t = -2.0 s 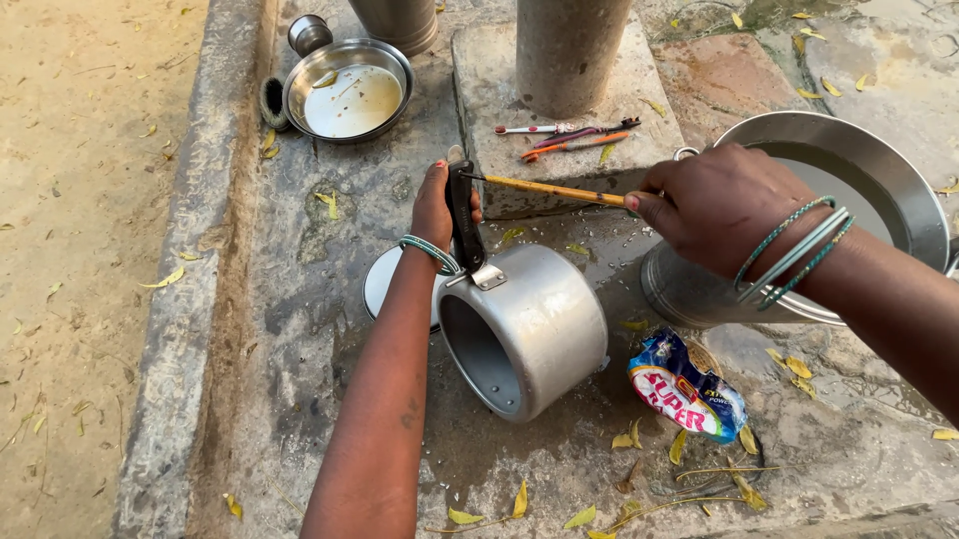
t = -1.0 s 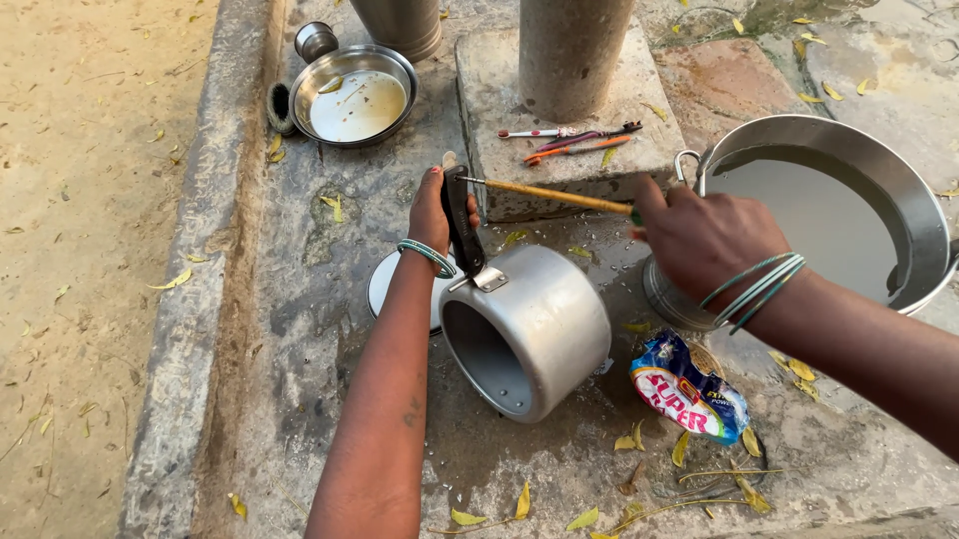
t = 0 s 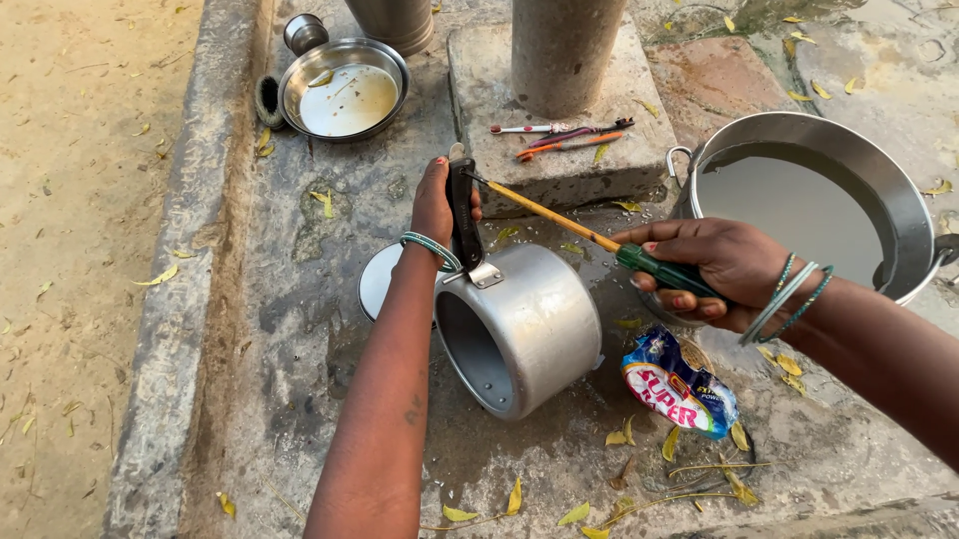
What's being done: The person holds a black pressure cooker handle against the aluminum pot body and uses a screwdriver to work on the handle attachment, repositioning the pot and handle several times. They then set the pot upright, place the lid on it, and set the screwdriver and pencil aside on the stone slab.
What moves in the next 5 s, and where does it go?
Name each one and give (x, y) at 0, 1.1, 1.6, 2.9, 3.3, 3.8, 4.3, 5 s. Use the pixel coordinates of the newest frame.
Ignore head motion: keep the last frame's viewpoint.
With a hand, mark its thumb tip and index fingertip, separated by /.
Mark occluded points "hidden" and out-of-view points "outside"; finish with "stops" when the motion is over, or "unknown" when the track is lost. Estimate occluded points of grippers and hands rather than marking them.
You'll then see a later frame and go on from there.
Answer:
aluminum pressure cooker pot: (517, 331) (516, 332) (517, 328) (521, 333) (525, 344) stops
yellow screwdriver with green handle: (596, 240) (572, 170) (563, 204) hidden hidden hidden hidden hidden
black handle half with screw: (465, 214) (455, 219) (449, 222) (469, 219) (482, 226) (480, 219) (487, 216) (492, 220)
left hand: (438, 155)/(465, 175) (426, 160)/(453, 179) (415, 166)/(443, 186) (442, 165)/(459, 171) (461, 178)/(466, 184) (446, 175)/(476, 188) (438, 173)/(462, 182) (465, 173)/(490, 183)
right hand: (656, 244)/(618, 245) (637, 170)/(608, 168) (611, 230)/(601, 184) (589, 326)/(585, 327) (502, 266)/(518, 216) (477, 258)/(496, 237) (482, 258)/(495, 239) (489, 269)/(502, 239)

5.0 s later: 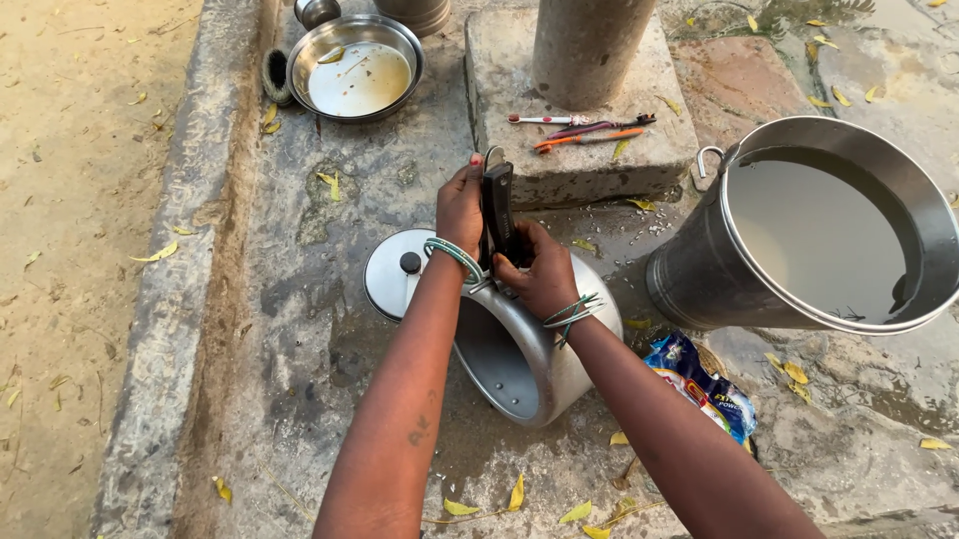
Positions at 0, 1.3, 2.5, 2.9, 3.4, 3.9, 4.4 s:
aluminum pressure cooker pot: (532, 341) (528, 343) (527, 338) (524, 336) (520, 334) (491, 318) (491, 320)
black handle half with screw: (501, 210) (506, 213) (492, 205) (492, 196) (519, 185) (509, 211) (458, 213)
black handle half: (484, 225) (428, 252) hidden (366, 354) stops
left hand: (476, 159)/(500, 171) (383, 216)/(417, 217) (438, 181)/(464, 180) (450, 147)/(488, 161) (442, 148)/(472, 149) (387, 184)/(395, 178) (410, 183)/(435, 183)
right hand: (495, 260)/(510, 230) (489, 272)/(514, 234) (484, 262)/(496, 229) (497, 247)/(498, 222) (510, 233)/(513, 216) (503, 255)/(501, 239) (471, 259)/(466, 233)

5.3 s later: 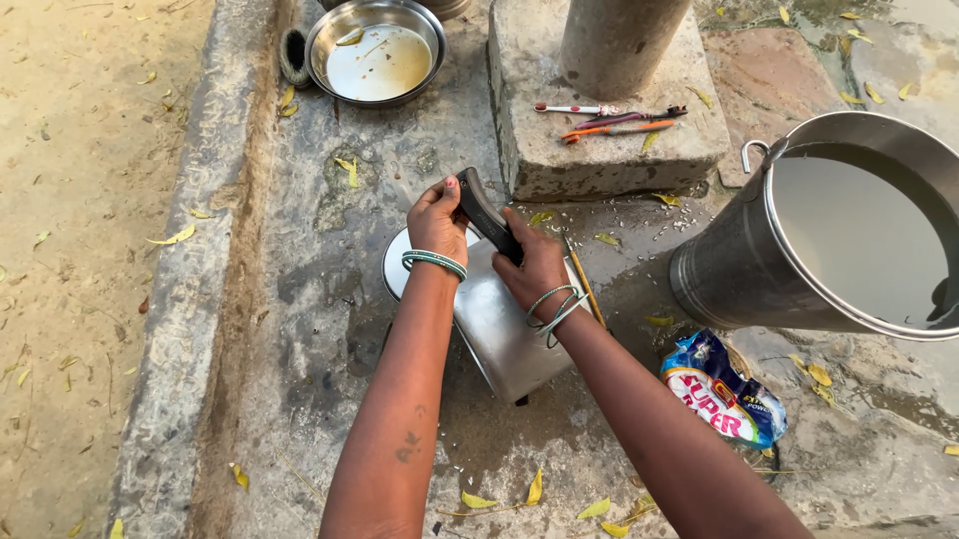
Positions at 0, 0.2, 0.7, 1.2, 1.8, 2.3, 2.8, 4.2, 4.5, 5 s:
yellow screwdriver with green handle: (586, 287) (586, 287) (586, 287) (586, 287) (586, 287) (586, 293) (586, 295) (579, 180) (557, 229) (574, 205)
black handle half with screw: (489, 216) (485, 216) (502, 227) (550, 244) (597, 236) (558, 262) (543, 261) (537, 257) stops
left hand: (451, 180)/(455, 178) (447, 180)/(454, 181) (466, 189)/(479, 194) (527, 207)/(523, 223) (511, 198)/(548, 202) (523, 198)/(541, 206) (496, 207)/(522, 204) (488, 205)/(526, 193) stops
right hand: (494, 258)/(506, 208) (494, 259)/(505, 206) (507, 266)/(525, 217) (552, 274)/(559, 254) (623, 247)/(603, 261) (582, 266)/(584, 270) (596, 341)/(609, 337) (609, 258)/(611, 227) (586, 280)/(588, 248) (600, 267)/(605, 232)

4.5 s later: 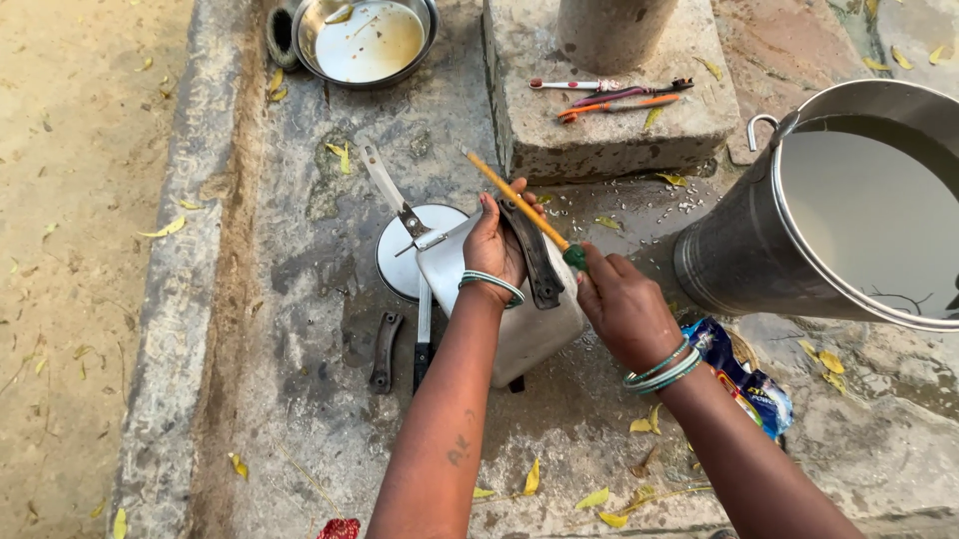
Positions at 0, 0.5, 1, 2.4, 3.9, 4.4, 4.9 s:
yellow screwdriver with green handle: (542, 228) (559, 203) (548, 207) (582, 354) (596, 271) (623, 260) (638, 242)
black handle half with screw: (533, 255) (528, 250) (526, 251) (567, 240) (508, 232) (498, 217) (506, 219)
left hand: (479, 193)/(522, 182) (478, 191)/(520, 178) (475, 193)/(517, 182) (538, 216)/(537, 190) (481, 191)/(497, 183) (462, 177)/(485, 164) (474, 177)/(497, 162)
right hand: (580, 277)/(583, 242) (593, 264)/(600, 226) (584, 269)/(588, 238) (589, 255)/(587, 253) (612, 316)/(607, 321) (681, 300)/(667, 283) (704, 283)/(706, 271)

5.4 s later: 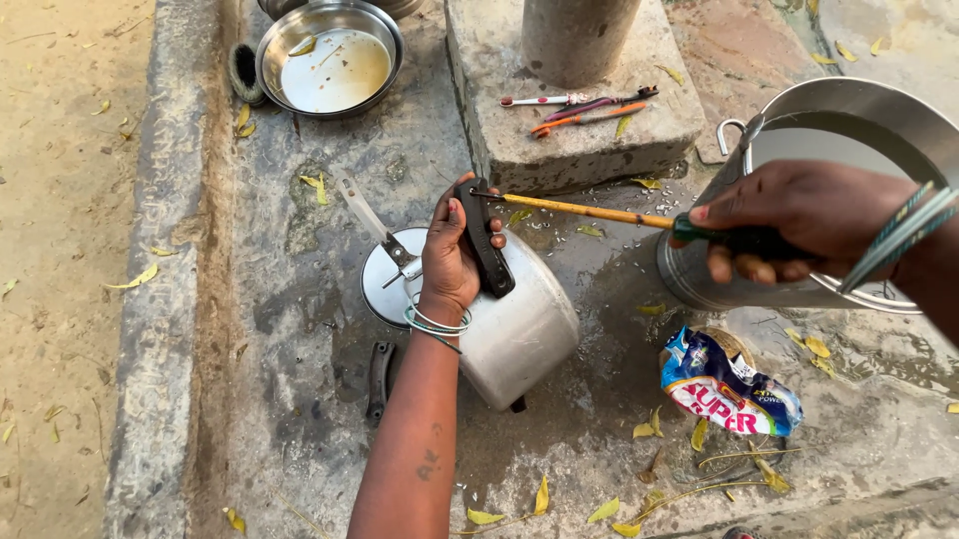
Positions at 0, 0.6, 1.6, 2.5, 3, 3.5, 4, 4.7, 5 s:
yellow screwdriver with green handle: (637, 219) (650, 197) (628, 238) (641, 257) (634, 239) (620, 255) (640, 230) (632, 235) (637, 239)
black handle half with screw: (485, 237) (497, 253) stops
left hand: (452, 199)/(468, 174) (474, 208)/(487, 187) (483, 209)/(504, 194) (475, 208)/(493, 188) stops
right hand: (698, 215)/(726, 269) (709, 192)/(753, 224) (698, 286)/(666, 248) (703, 255)/(681, 264) (685, 286)/(676, 230) (704, 316)/(676, 267) (705, 241)/(699, 241) (695, 267)/(672, 229) (707, 278)/(686, 238)

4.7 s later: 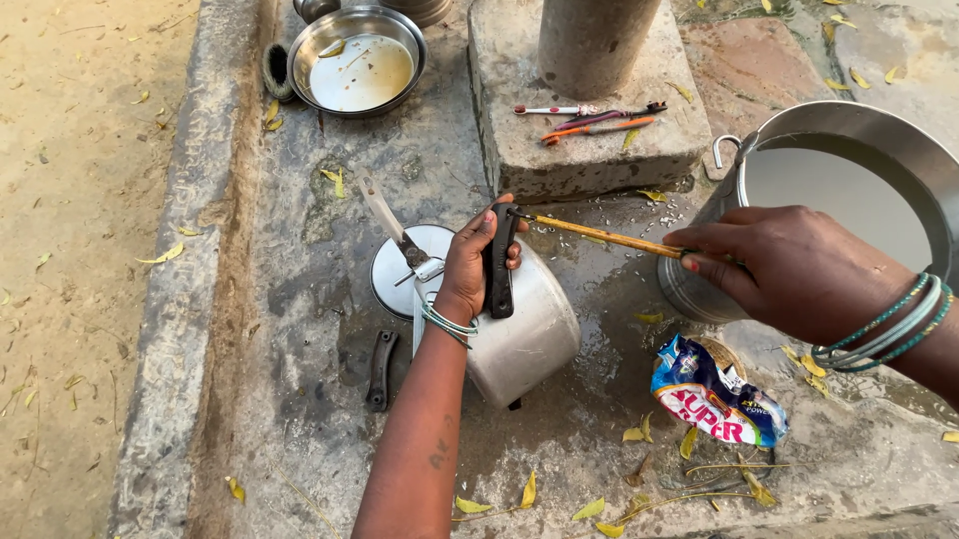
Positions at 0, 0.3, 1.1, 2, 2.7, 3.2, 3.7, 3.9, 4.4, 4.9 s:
yellow screwdriver with green handle: (632, 243) (638, 248) (602, 252) (650, 216) (634, 256) (636, 260) (640, 255) (636, 254) (638, 242) (636, 235)
right hand: (689, 275)/(670, 238) (701, 287)/(684, 249) (649, 290)/(636, 252) (707, 218)/(716, 221) (676, 302)/(682, 262) (683, 286)/(692, 299) (687, 286)/(694, 276) (686, 285)/(689, 274) (698, 268)/(697, 258) (676, 248)/(664, 236)

